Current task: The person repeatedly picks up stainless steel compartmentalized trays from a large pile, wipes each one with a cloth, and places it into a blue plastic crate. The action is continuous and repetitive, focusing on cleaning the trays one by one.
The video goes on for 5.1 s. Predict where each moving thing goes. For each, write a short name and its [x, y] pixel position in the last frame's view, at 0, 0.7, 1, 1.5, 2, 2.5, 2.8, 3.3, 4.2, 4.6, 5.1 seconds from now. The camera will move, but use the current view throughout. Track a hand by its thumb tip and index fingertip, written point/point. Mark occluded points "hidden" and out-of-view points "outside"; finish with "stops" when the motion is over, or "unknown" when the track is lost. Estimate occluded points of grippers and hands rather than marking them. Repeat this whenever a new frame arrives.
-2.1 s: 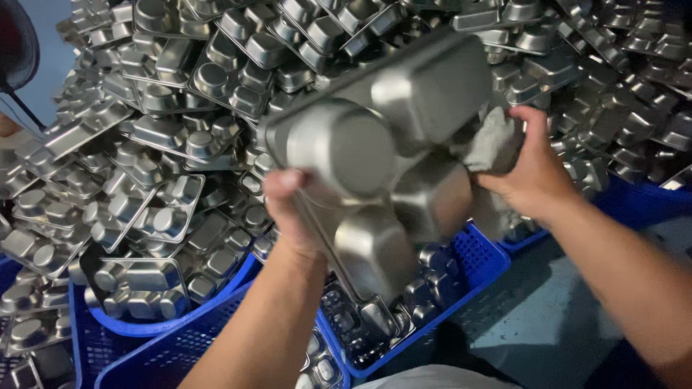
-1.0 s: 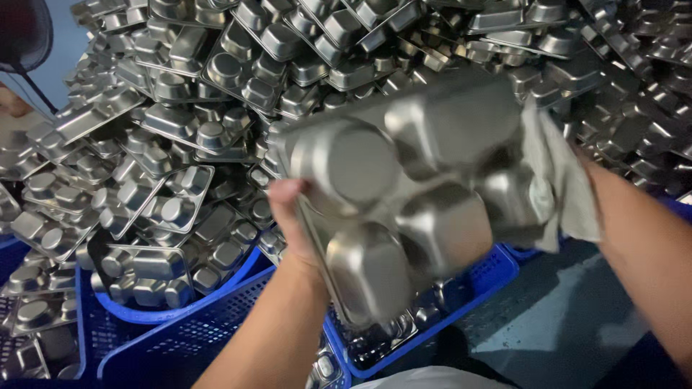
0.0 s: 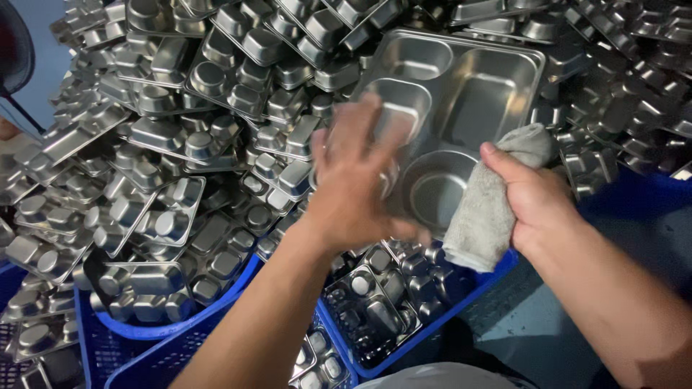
grey wiping cloth: [492, 200] [614, 140] outside outside [683, 175] outside outside [689, 116] outside outside outside
steel compartment tray: [432, 135] outside hidden [554, 174] [581, 183] outside hidden hidden hidden hidden outside
left hand: [414, 232]/[402, 123] [417, 157]/[446, 143] [466, 150]/[499, 138] [482, 174]/[521, 183] [507, 174]/[543, 195] [674, 90]/outside [684, 31]/outside outside [652, 61]/[678, 51] [629, 83]/[653, 73] [513, 128]/[532, 124]
right hand: [490, 148]/[486, 151] [507, 140]/[544, 113] [574, 144]/[623, 141] [643, 168]/outside [611, 168]/[682, 173] [664, 136]/[670, 120] outside [676, 141]/[676, 123] outside outside outside

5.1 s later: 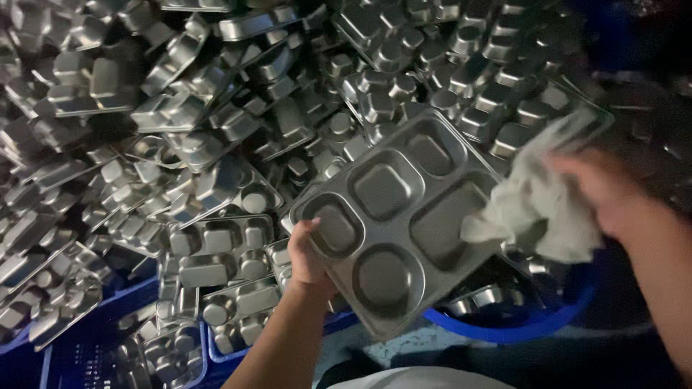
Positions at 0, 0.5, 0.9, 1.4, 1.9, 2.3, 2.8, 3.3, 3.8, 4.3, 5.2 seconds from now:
grey wiping cloth: [537, 200] [393, 260] [309, 315] [284, 385] outside outside outside outside outside outside [314, 378]
steel compartment tray: [398, 221] [291, 377] outside outside outside outside outside outside stops
left hand: [315, 220]/[341, 210] [223, 373]/[252, 340] outside outside outside outside outside outside outside outside [261, 326]/[257, 319]
right hand: [539, 162]/[534, 167] [353, 233]/[355, 229] [255, 300]/[263, 297] [223, 388]/[231, 376] outside outside outside outside outside outside [326, 361]/[319, 369]

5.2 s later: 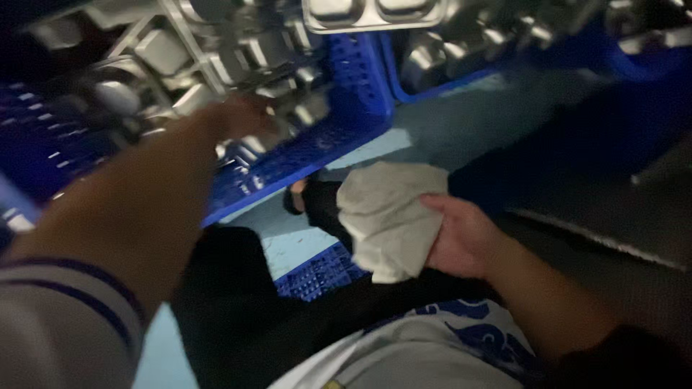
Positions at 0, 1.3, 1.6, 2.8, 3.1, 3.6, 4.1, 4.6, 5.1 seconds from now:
grey wiping cloth: [391, 216] hidden hidden [399, 310] [490, 243] hidden hidden outside hidden

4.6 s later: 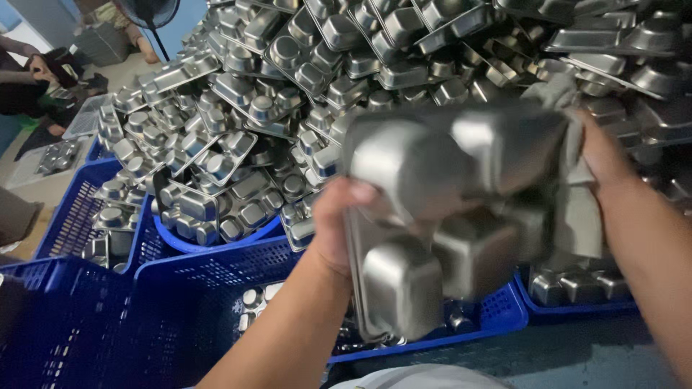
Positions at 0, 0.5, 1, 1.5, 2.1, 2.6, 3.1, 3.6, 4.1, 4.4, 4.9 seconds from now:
grey wiping cloth: [571, 173] [522, 153] [540, 190] [455, 273] [492, 198] [424, 310] [474, 248] [479, 187] [304, 307] [227, 345] [198, 263]
steel compartment tray: [454, 216] [409, 153] [411, 135] [476, 146] [430, 181] [459, 156] [446, 172] [416, 217] [296, 284] [198, 320] [102, 319]
left hand: [364, 191]/[414, 155] [331, 147]/[360, 136] [354, 153]/[391, 118] [450, 275]/[526, 190] [362, 172]/[383, 167] [365, 161]/[387, 151] [339, 168]/[377, 160] [331, 193]/[363, 191] [235, 290]/[256, 268] outside/[157, 353] [61, 377]/[103, 356]
right hand: [565, 111]/[541, 121] [522, 134]/[514, 150] [583, 155]/[560, 150] [546, 146]/[494, 149] [454, 226]/[493, 190] [437, 258]/[425, 230] [477, 215]/[476, 181] [457, 172]/[445, 158] [279, 281]/[266, 281] [224, 328]/[217, 321] [180, 259]/[186, 261]

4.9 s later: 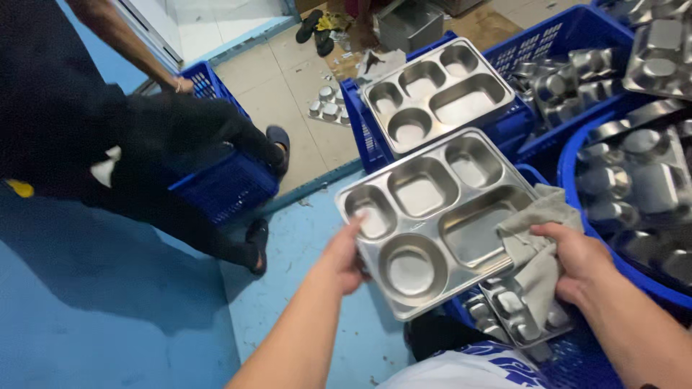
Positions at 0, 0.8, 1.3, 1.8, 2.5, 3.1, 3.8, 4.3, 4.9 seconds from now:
grey wiping cloth: [538, 249] [499, 200] outside outside outside outside outside outside outside
left hand: [363, 209]/[390, 220] [401, 192]/[391, 197] outside/[663, 388] outside outside outside outside/[654, 284] outside outside
right hand: [532, 226]/[522, 222] [505, 173]/[496, 181] outside outside outside outside outside outside outside

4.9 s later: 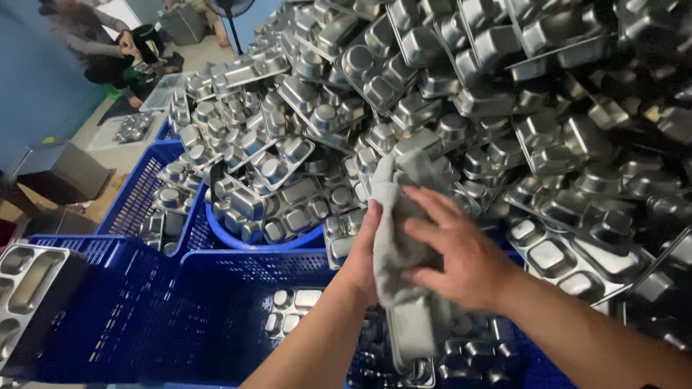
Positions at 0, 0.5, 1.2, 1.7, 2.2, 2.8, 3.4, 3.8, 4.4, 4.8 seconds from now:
grey wiping cloth: [398, 238] [489, 212] [489, 294] [503, 211] [574, 249] [685, 247] [627, 271] [502, 331] [512, 278] [391, 195]
steel compartment tray: [411, 270] [449, 234] [415, 162] [455, 216] [497, 247] [542, 296] [477, 238] [467, 178] [450, 190] [389, 260]
left hand: [374, 202]/[423, 205] [428, 176]/[456, 153] [342, 121]/[396, 101] [395, 148]/[442, 141] [430, 187]/[460, 187] [507, 296]/[539, 269] [366, 207]/[416, 171] [453, 220]/[471, 159] [371, 235]/[381, 213] [323, 274]/[342, 244]
right hand: [406, 278]/[402, 218] [459, 244]/[453, 229] [481, 283]/[471, 277] [493, 241]/[489, 243] [567, 255]/[556, 287] outside/[630, 215] [615, 187]/[570, 191] [552, 230]/[523, 238] [509, 237]/[504, 253] [416, 256]/[404, 232]

